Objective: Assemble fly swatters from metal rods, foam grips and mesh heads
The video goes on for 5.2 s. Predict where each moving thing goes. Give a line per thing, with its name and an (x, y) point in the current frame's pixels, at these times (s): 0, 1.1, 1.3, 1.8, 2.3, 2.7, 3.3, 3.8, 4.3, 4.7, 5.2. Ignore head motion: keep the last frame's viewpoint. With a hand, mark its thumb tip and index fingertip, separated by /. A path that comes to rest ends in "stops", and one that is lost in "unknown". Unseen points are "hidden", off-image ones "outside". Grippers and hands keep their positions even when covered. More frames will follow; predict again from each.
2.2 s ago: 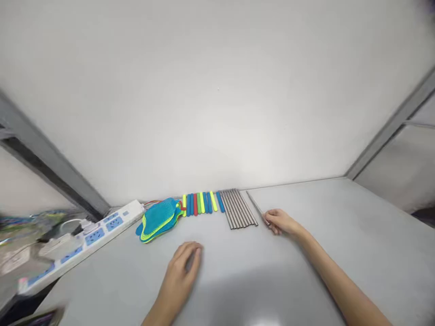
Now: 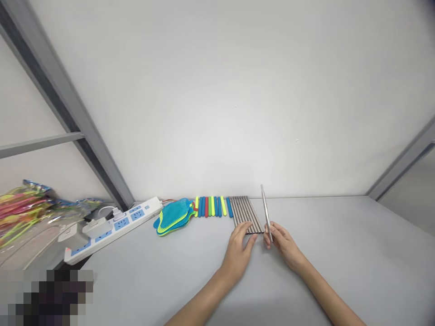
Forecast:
telescopic metal rod: (266, 214) (242, 248) (248, 247) (257, 256) (258, 258) (252, 252) (249, 249) stops
left hand: (254, 235)/(254, 223) (219, 256)/(223, 267) (219, 257)/(222, 270) (227, 264)/(229, 277) (226, 269)/(229, 282) (223, 262)/(227, 275) (221, 260)/(224, 274) (221, 260)/(224, 274) (219, 259)/(219, 275) (219, 258)/(215, 275) (218, 257)/(212, 274)
right hand: (271, 226)/(268, 236) (265, 230)/(268, 247) (262, 232)/(265, 251) (251, 252)/(251, 270) (235, 257)/(233, 278) (227, 256)/(233, 270) (223, 253)/(233, 269) (222, 254)/(233, 268) (223, 254)/(234, 268) stops

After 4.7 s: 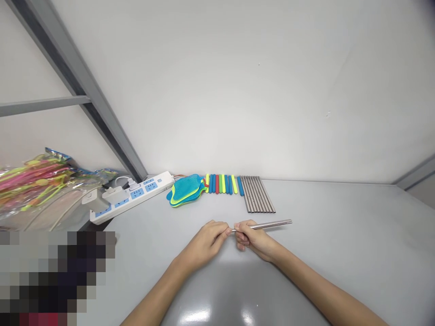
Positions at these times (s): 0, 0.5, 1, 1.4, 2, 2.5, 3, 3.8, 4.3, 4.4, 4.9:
left hand: (230, 230)/(226, 244) (230, 228)/(223, 243) (229, 231)/(227, 242) (234, 235)/(234, 234) (234, 233)/(237, 238) (233, 234)/(236, 242) (231, 233)/(237, 242) (227, 230)/(226, 243) (225, 229)/(224, 241) (225, 227)/(223, 241) (223, 227)/(220, 239)
right hand: (235, 225)/(246, 240) (237, 224)/(247, 239) (240, 224)/(249, 239) (242, 221)/(248, 238) (239, 227)/(243, 245) (238, 226)/(241, 245) (237, 226)/(243, 244) (238, 226)/(249, 240) (240, 224)/(251, 238) stops

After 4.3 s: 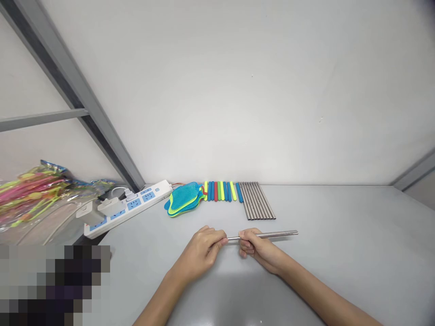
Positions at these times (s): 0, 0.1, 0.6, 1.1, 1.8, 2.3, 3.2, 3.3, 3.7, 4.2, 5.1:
telescopic metal rod: (260, 235) (260, 234) (259, 234) (259, 232) (258, 229) (258, 230) (258, 228) (259, 227) (260, 231) (258, 238) (251, 246)
left hand: (225, 238)/(224, 251) (224, 237)/(223, 251) (223, 236)/(220, 249) (221, 234)/(217, 248) (218, 233)/(214, 246) (216, 231)/(212, 245) (220, 234)/(219, 243) (221, 236)/(222, 243) (221, 231)/(220, 236) (233, 242)/(235, 243) (238, 250)/(236, 259)
right hand: (240, 232)/(252, 247) (240, 232)/(252, 245) (242, 231)/(254, 244) (243, 229)/(255, 241) (248, 227)/(259, 239) (249, 227)/(261, 238) (254, 225)/(265, 239) (254, 225)/(265, 240) (251, 226)/(255, 242) (246, 234)/(248, 252) (242, 240)/(247, 258)

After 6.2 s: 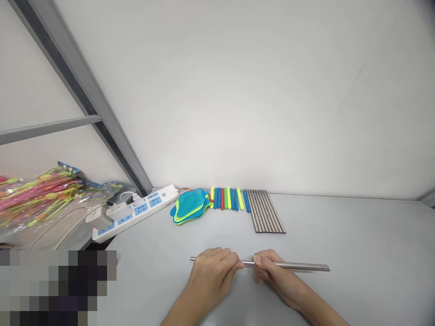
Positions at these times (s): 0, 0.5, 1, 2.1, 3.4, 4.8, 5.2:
telescopic metal rod: (260, 264) (260, 261) (259, 255) (259, 252) (250, 258) (248, 264) (248, 264)
left hand: (238, 263)/(231, 272) (236, 260)/(231, 270) (235, 258)/(241, 256) (236, 256)/(242, 246) (239, 264)/(250, 257) (248, 267)/(232, 276) (249, 267)/(230, 275)
right hand: (255, 258)/(269, 276) (257, 255)/(270, 273) (257, 250)/(267, 268) (264, 242)/(266, 268) (253, 253)/(252, 273) (249, 258)/(255, 266) (248, 258)/(251, 263)

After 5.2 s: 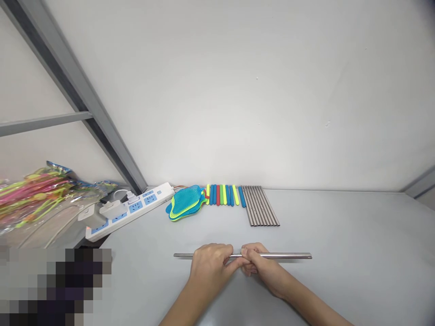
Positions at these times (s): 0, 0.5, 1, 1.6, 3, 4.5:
telescopic metal rod: (243, 255) (245, 252) (243, 254) (239, 250) (233, 253) (246, 257)
left hand: (244, 258)/(226, 267) (240, 251)/(226, 260) (239, 256)/(237, 266) (241, 252)/(225, 263) (234, 255)/(225, 265) (241, 258)/(226, 266)
right hand: (243, 250)/(246, 255) (244, 245)/(248, 257) (244, 248)/(255, 265) (244, 245)/(249, 257) (247, 243)/(256, 266) (243, 251)/(251, 267)

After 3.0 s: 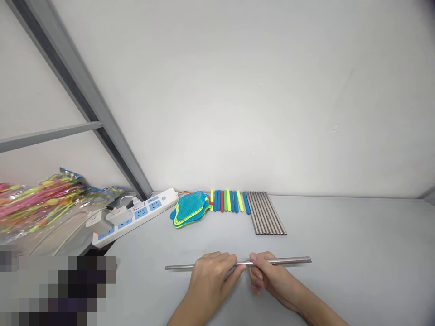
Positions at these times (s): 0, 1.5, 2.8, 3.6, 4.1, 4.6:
telescopic metal rod: (239, 264) (252, 268) (252, 255) (248, 248) stops
left hand: (240, 265)/(230, 275) (247, 268)/(232, 276) (234, 257)/(217, 265) (228, 251)/(212, 259) (224, 249)/(209, 259) (216, 242)/(205, 258)
right hand: (253, 253)/(263, 278) (249, 262)/(258, 279) (260, 251)/(276, 265) (267, 244)/(284, 256) stops

